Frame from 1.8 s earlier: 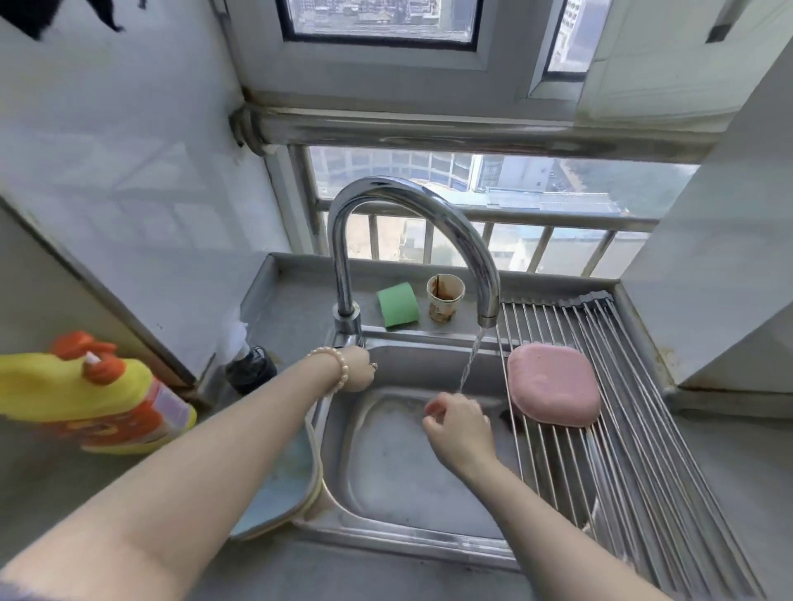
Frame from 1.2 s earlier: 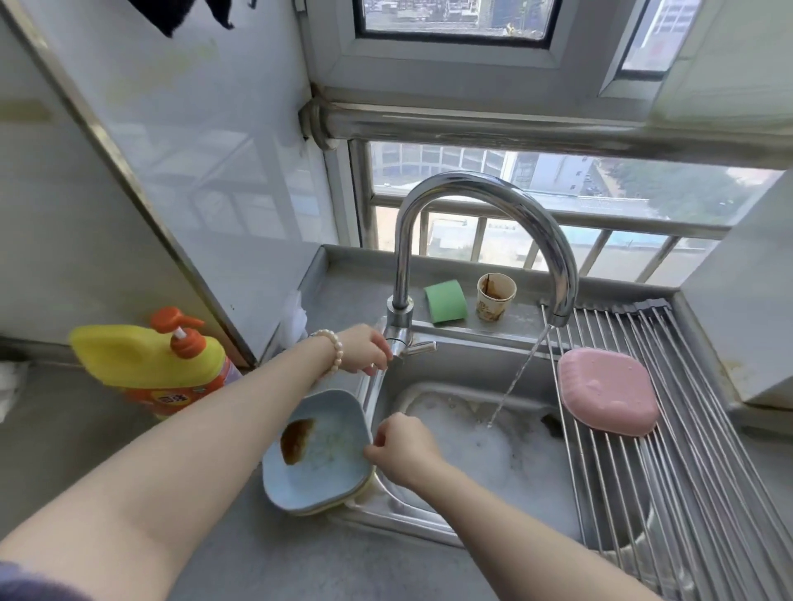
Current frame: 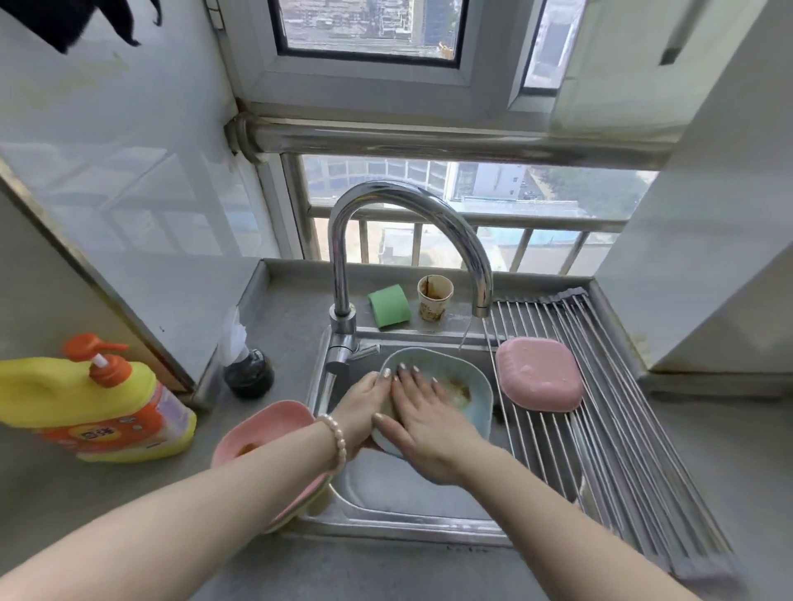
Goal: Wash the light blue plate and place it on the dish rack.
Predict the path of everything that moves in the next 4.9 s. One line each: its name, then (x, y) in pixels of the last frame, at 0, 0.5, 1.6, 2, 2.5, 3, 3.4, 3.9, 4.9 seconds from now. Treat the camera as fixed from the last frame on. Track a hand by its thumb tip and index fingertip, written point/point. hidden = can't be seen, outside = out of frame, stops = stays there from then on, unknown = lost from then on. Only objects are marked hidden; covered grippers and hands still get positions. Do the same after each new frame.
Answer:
light blue square plate: (436, 399) (419, 396) (428, 398) (426, 397) (446, 393) (419, 388) (420, 373) (418, 387) (414, 393)
left hand: (386, 370)/(395, 387) (377, 367)/(393, 375) (377, 371)/(396, 376) (378, 369)/(397, 367) (389, 359)/(412, 366) (391, 359)/(398, 365) (405, 397)/(412, 389) (379, 379)/(398, 390) (383, 361)/(398, 374)
right hand: (373, 420)/(395, 370) (382, 478)/(387, 432) (409, 459)/(421, 442) (418, 445)/(429, 426) (373, 417)/(385, 367) (446, 439)/(465, 446) (418, 436)/(404, 442) (433, 460)/(421, 457) (440, 456)/(442, 449)

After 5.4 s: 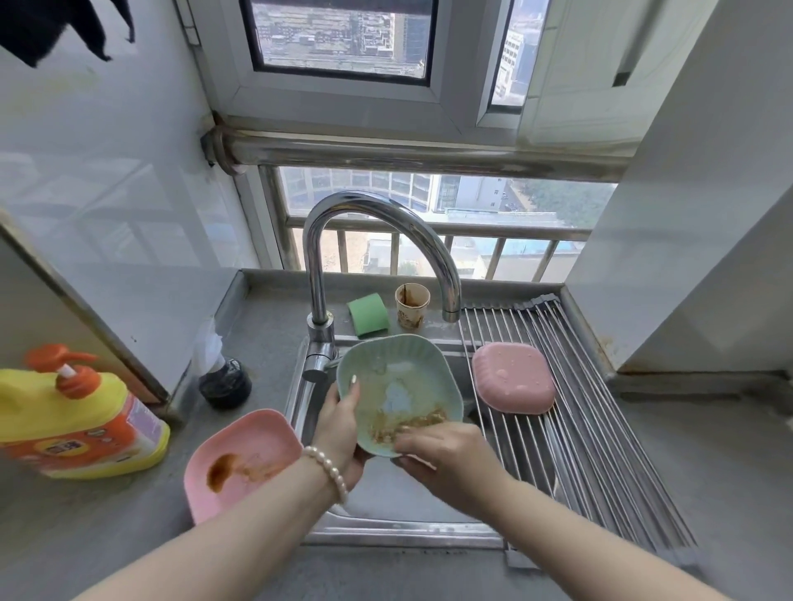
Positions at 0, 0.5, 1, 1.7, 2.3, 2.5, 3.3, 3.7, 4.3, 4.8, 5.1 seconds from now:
light blue square plate: (399, 394) (395, 394) (396, 385) (387, 390) (421, 403) (404, 410) (401, 407) (396, 409) (391, 395) (394, 401) (426, 396)
left hand: (357, 381)/(371, 385) (359, 378)/(391, 392) (369, 376)/(404, 383) (387, 395)/(401, 390) (372, 374)/(408, 385) (350, 376)/(395, 399) (349, 368)/(379, 384) (341, 368)/(366, 382) (347, 361)/(370, 370) (340, 368)/(365, 376) (365, 373)/(394, 380)
right hand: (396, 449)/(399, 451) (375, 455)/(389, 464) (388, 447)/(367, 446) (418, 471)/(401, 456) (348, 441)/(364, 389) (391, 449)/(389, 443) (394, 436)/(419, 418) (392, 460)/(388, 444) (397, 443)/(426, 436) (381, 464)/(422, 416) (346, 433)/(368, 372)

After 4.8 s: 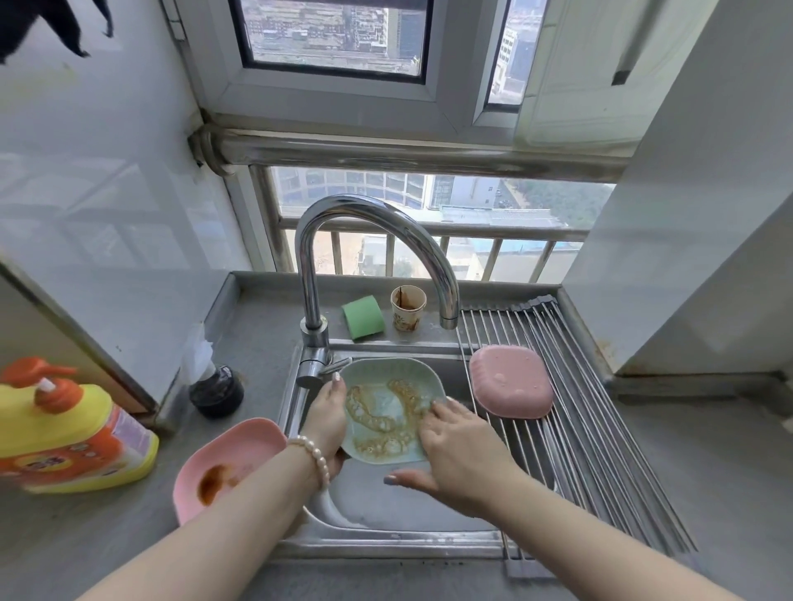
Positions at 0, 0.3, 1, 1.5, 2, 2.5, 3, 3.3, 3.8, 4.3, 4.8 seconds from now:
light blue square plate: (390, 409) (423, 403) (426, 411) (403, 391) (384, 376) (398, 424) (402, 374) (401, 383) (388, 405) (415, 414) (412, 422)
left hand: (335, 376)/(361, 383) (361, 380)/(391, 387) (387, 372)/(387, 384) (356, 386)/(380, 380) (333, 372)/(366, 372) (353, 360)/(368, 379) (371, 344)/(387, 381) (421, 399)/(404, 384) (348, 358)/(364, 383) (354, 366)/(375, 384) (363, 374)/(383, 391)
right hand: (378, 478)/(419, 424) (341, 447)/(364, 380) (453, 366)/(448, 378) (352, 414)/(352, 382) (366, 473)/(360, 423) (362, 364)/(364, 357) (427, 375)/(425, 389) (434, 368)/(439, 367) (390, 374)/(411, 355) (369, 380)/(371, 345) (446, 362)/(436, 377)

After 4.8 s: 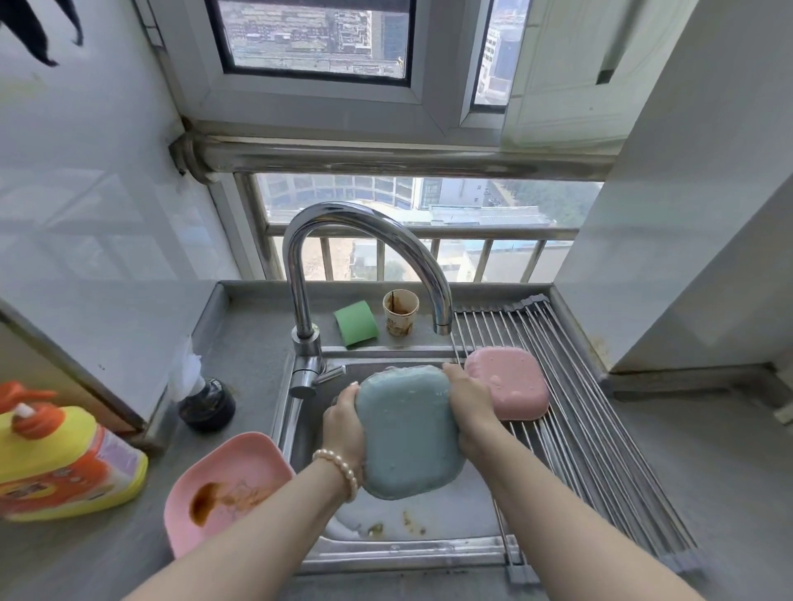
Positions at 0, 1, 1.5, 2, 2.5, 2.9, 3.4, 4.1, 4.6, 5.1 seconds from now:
light blue square plate: (409, 430) (404, 415) (385, 418) (372, 454) (397, 436) (432, 415) (440, 405) (430, 400) (396, 403) (403, 406)
chrome faucet lever: (330, 374) (330, 374) (330, 374) (328, 371) (322, 389) stops
left hand: (357, 384)/(378, 400) (359, 375)/(394, 396) (341, 386)/(355, 394) (331, 446)/(349, 417) (383, 419)/(380, 409) (388, 389)/(405, 391) (392, 377)/(408, 373) (381, 379)/(397, 387) (358, 348)/(370, 377) (391, 364)/(393, 378)
right hand: (441, 367)/(431, 383) (345, 491)/(344, 430) (329, 465)/(328, 434) (355, 387)/(348, 365) (363, 412)/(361, 401) (396, 419)/(428, 383) (394, 403)/(421, 369) (353, 419)/(370, 381) (404, 473)/(409, 422) (410, 445)/(415, 444)

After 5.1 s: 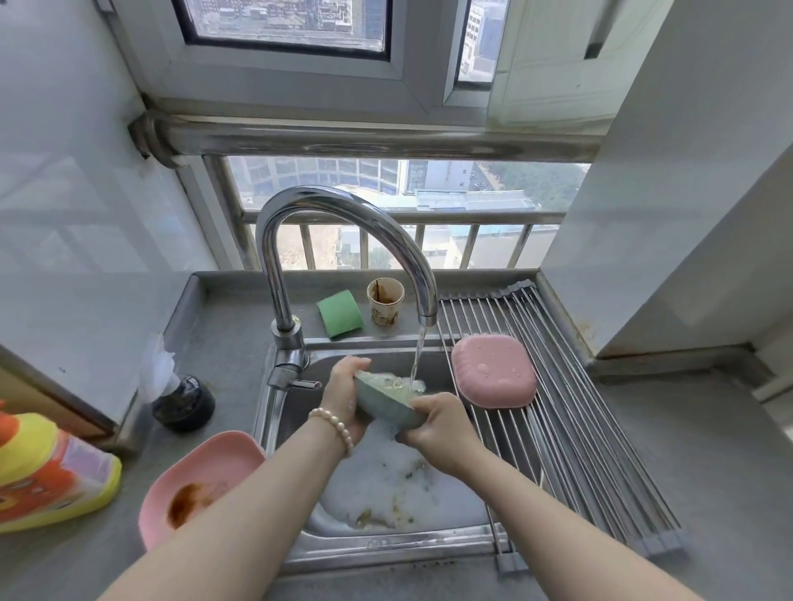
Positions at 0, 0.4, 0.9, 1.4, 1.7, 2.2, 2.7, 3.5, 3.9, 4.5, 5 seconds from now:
light blue square plate: (389, 399) (415, 387) (410, 392) (407, 386) (404, 392) (402, 385) (396, 387) (398, 389) (399, 388) (405, 384) (405, 381)
left hand: (375, 356)/(378, 370) (445, 369)/(408, 331) (403, 312)/(397, 346) (406, 310)/(400, 341) (419, 324)/(400, 346) (416, 324)/(382, 352) (364, 329)/(359, 367) (382, 311)/(382, 351) (416, 332)/(382, 340) (435, 344)/(394, 331) (385, 316)/(373, 354)
right hand: (397, 438)/(402, 438) (419, 412)/(412, 388) (410, 372)/(415, 378) (454, 338)/(433, 366) (451, 346)/(433, 369) (445, 339)/(430, 366) (435, 323)/(422, 349) (405, 320)/(412, 343) (437, 327)/(425, 353) (440, 342)/(429, 364) (440, 349)/(433, 363)

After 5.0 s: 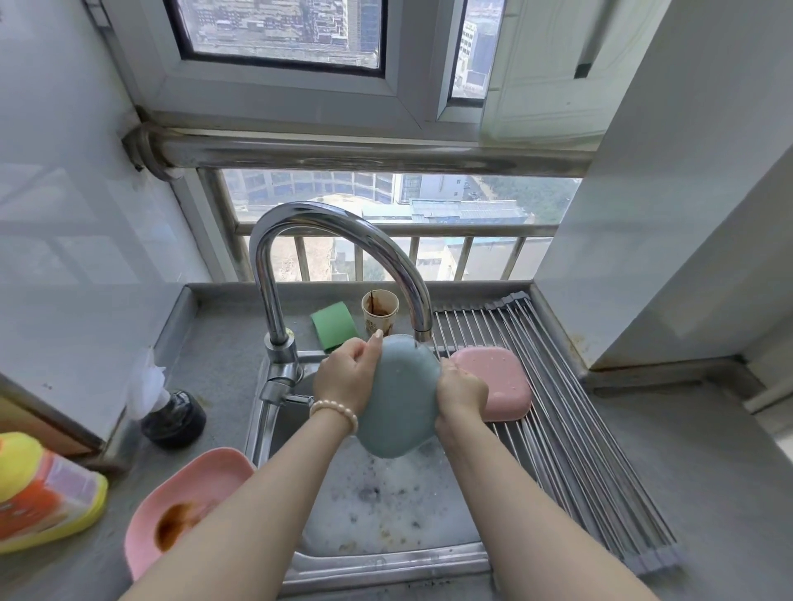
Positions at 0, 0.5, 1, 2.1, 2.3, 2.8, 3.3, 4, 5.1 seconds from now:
light blue square plate: (399, 395) (389, 386) (379, 377) (416, 384) (417, 386) (405, 394) (405, 404) (409, 392) (405, 407)
left hand: (380, 330)/(367, 369) (351, 333)/(355, 369) (330, 364)/(347, 376) (430, 353)/(378, 329) (446, 351)/(401, 326) (436, 355)/(416, 337) (413, 340)/(391, 348) (376, 340)/(380, 364) (425, 352)/(386, 347)
right hand: (434, 363)/(428, 377) (403, 344)/(412, 355) (368, 358)/(390, 323) (452, 348)/(436, 362) (460, 354)/(443, 368) (455, 366)/(442, 377) (452, 371)/(443, 375) (455, 366)/(445, 372) (435, 347)/(428, 366)

